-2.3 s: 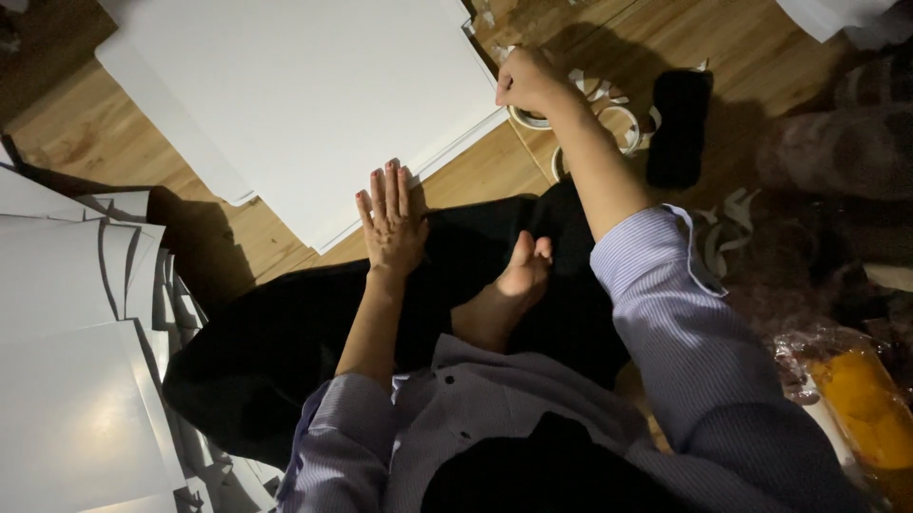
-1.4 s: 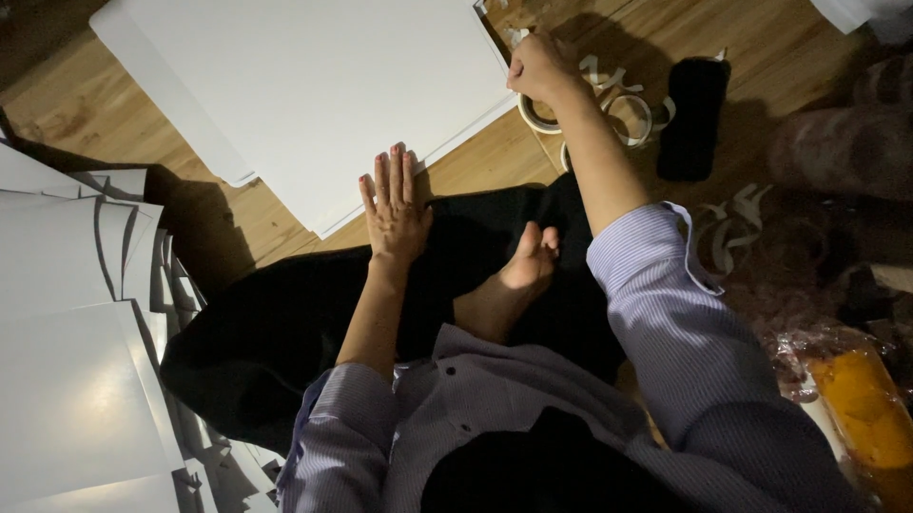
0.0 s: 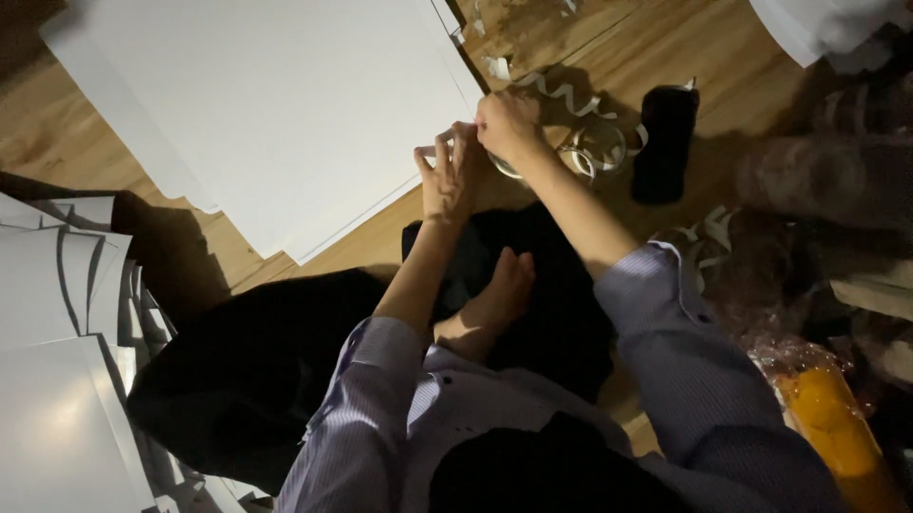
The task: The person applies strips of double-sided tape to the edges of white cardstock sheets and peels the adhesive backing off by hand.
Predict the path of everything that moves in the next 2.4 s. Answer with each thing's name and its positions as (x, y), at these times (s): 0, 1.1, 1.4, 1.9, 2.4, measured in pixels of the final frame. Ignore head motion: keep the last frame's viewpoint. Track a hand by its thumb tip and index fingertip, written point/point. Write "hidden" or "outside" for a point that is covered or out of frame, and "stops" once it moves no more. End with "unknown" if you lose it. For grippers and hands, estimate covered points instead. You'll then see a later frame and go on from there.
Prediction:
white cardstock sheet: (278, 97) (278, 75) (279, 61) (279, 74) (268, 215)
roll of double-sided tape: (511, 154) (505, 224) (488, 213) (479, 213) (497, 191)
left hand: (456, 174)/(471, 134) (417, 175)/(415, 149) (409, 169)/(405, 149) (413, 166)/(414, 163) (309, 312)/(241, 344)
right hand: (483, 125)/(483, 133) (541, 145)/(507, 159) (523, 142)/(486, 150) (500, 146)/(475, 156) (551, 140)/(506, 144)

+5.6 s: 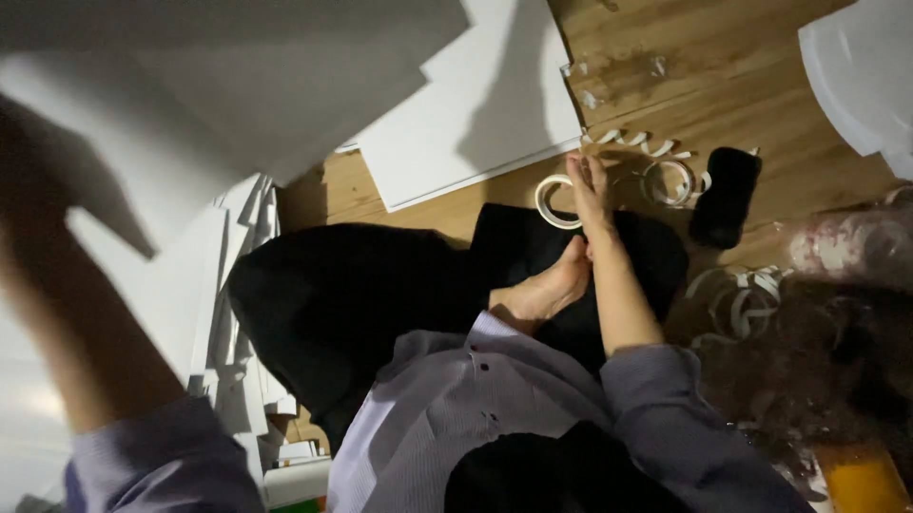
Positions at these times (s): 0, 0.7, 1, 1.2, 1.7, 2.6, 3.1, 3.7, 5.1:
roll of double-sided tape: (562, 201) (492, 171) (468, 181) (461, 187) (479, 194) (492, 261) (494, 266) (493, 264) (489, 216)
right hand: (569, 160)/(571, 156) (479, 159)/(481, 157) (441, 164)/(443, 165) (433, 171)/(436, 169) (455, 165)/(462, 168) (455, 229)/(467, 218) (464, 237)/(474, 228) (463, 240)/(475, 227) (469, 183)/(473, 185)

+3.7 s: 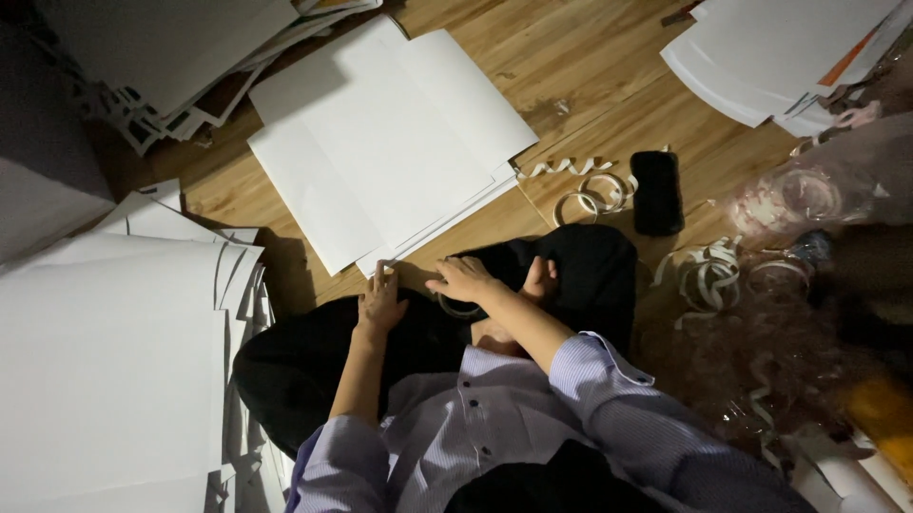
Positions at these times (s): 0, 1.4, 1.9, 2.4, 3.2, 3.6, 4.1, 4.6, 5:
roll of double-sided tape: (459, 296) (449, 258) (412, 248) (412, 246) (414, 247) (413, 248) (409, 243) (437, 224) (440, 230)
left hand: (407, 304)/(395, 273) (398, 256)/(401, 232) (390, 282)/(371, 251) (396, 281)/(376, 249) (405, 286)/(376, 248) (402, 285)/(377, 247) (395, 277)/(381, 242) stops
right hand: (425, 280)/(437, 270) (424, 236)/(429, 237) (390, 233)/(393, 231) (389, 232)/(391, 230) (391, 232)/(392, 231) (390, 232)/(393, 231) (385, 228)/(386, 225) (408, 217)/(409, 215) (412, 217)/(413, 216)

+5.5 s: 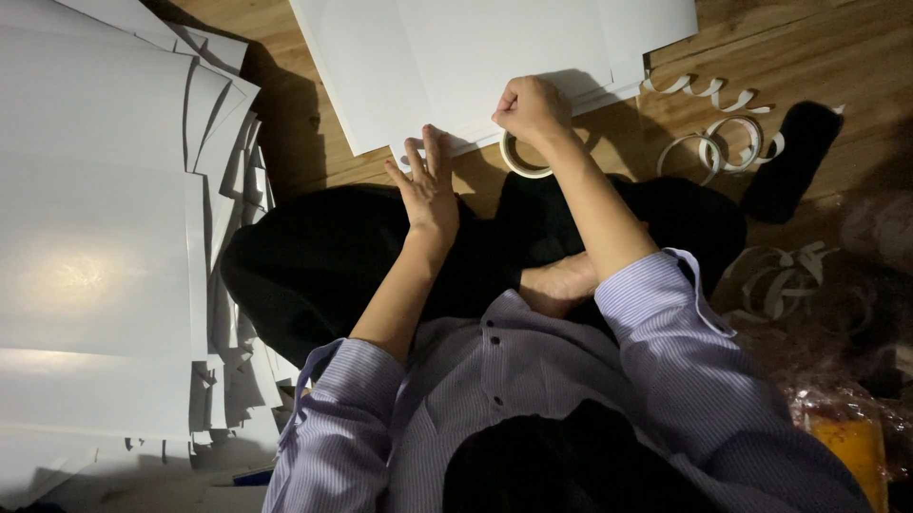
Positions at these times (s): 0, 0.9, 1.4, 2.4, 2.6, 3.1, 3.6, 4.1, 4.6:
roll of double-sided tape: (531, 150) (559, 141) (609, 125) (605, 129) (604, 129) (603, 131) (660, 96) (657, 105) (650, 107)
left hand: (441, 183)/(442, 135) (507, 177)/(483, 115) (507, 177)/(488, 114) (506, 176)/(491, 114) (506, 172)/(492, 115) (563, 182)/(571, 103) (573, 188)/(579, 99) stops
right hand: (495, 117)/(498, 116) (517, 113)/(525, 96) (576, 93)/(582, 92) (579, 92)/(583, 93) (581, 91)/(582, 92) (580, 89)/(583, 90) (631, 77)/(629, 75) (623, 76)/(625, 76) (618, 81)/(619, 80)

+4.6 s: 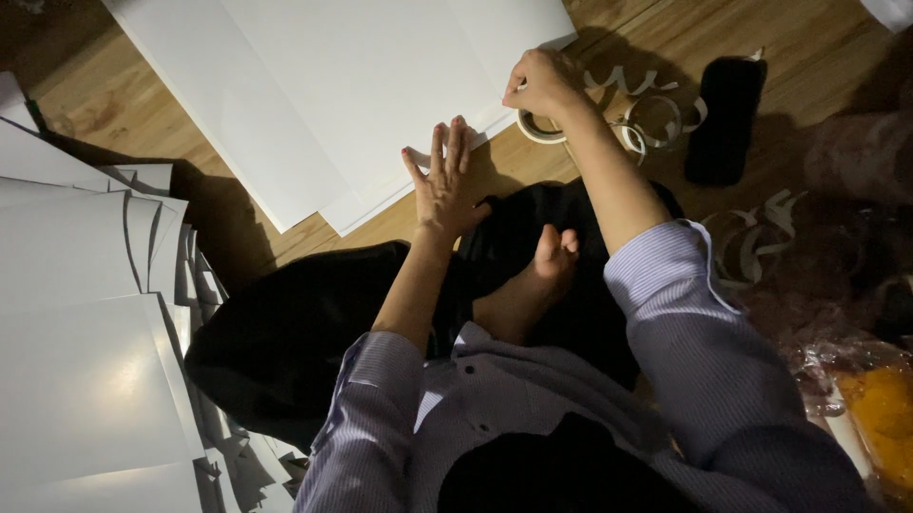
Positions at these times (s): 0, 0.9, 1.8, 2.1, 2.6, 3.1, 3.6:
left hand: (490, 210)/(468, 130) (490, 211)/(468, 132) (489, 211)/(466, 132) (491, 209)/(467, 132) (519, 181)/(492, 115) (514, 167)/(497, 108) (513, 167)/(496, 111)
right hand: (505, 102)/(506, 101) (510, 104)/(529, 96) (505, 104)/(527, 98) (505, 106)/(523, 100) (509, 106)/(520, 98) (507, 104)/(507, 101) (515, 34)/(521, 25)

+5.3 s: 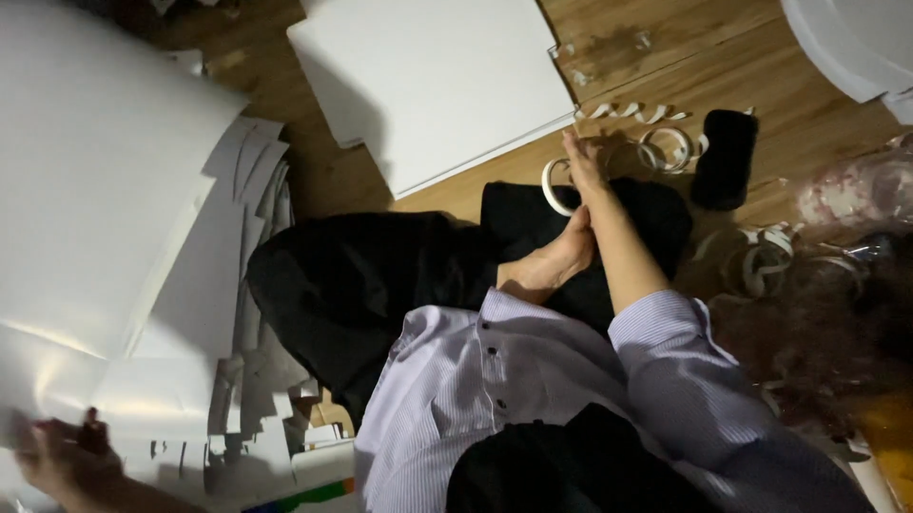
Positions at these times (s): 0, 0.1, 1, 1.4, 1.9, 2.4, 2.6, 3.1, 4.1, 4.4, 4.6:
white cardstock sheet: (88, 228) (90, 264) (143, 239) stops
roll of double-sided tape: (562, 187) (560, 185) (450, 190) (438, 200) (434, 196) (432, 195) (431, 194) (432, 193) (426, 190) (431, 190) (447, 188)
left hand: (76, 410)/(37, 421) (79, 432)/(61, 448) (425, 237)/(407, 230) (429, 235)/(410, 223) (427, 230)/(409, 222) (428, 231)/(409, 224) (428, 230)/(410, 224) (428, 231)/(409, 223) (412, 224)/(396, 188) stops
right hand: (568, 133)/(566, 138) (566, 129)/(560, 141) (422, 175)/(425, 173) (407, 184)/(409, 183) (405, 181)/(406, 183) (403, 181)/(404, 184) (403, 182)/(404, 185) (404, 181)/(407, 186) (401, 179)/(405, 177) (401, 176)/(410, 179) (407, 176)/(414, 180)

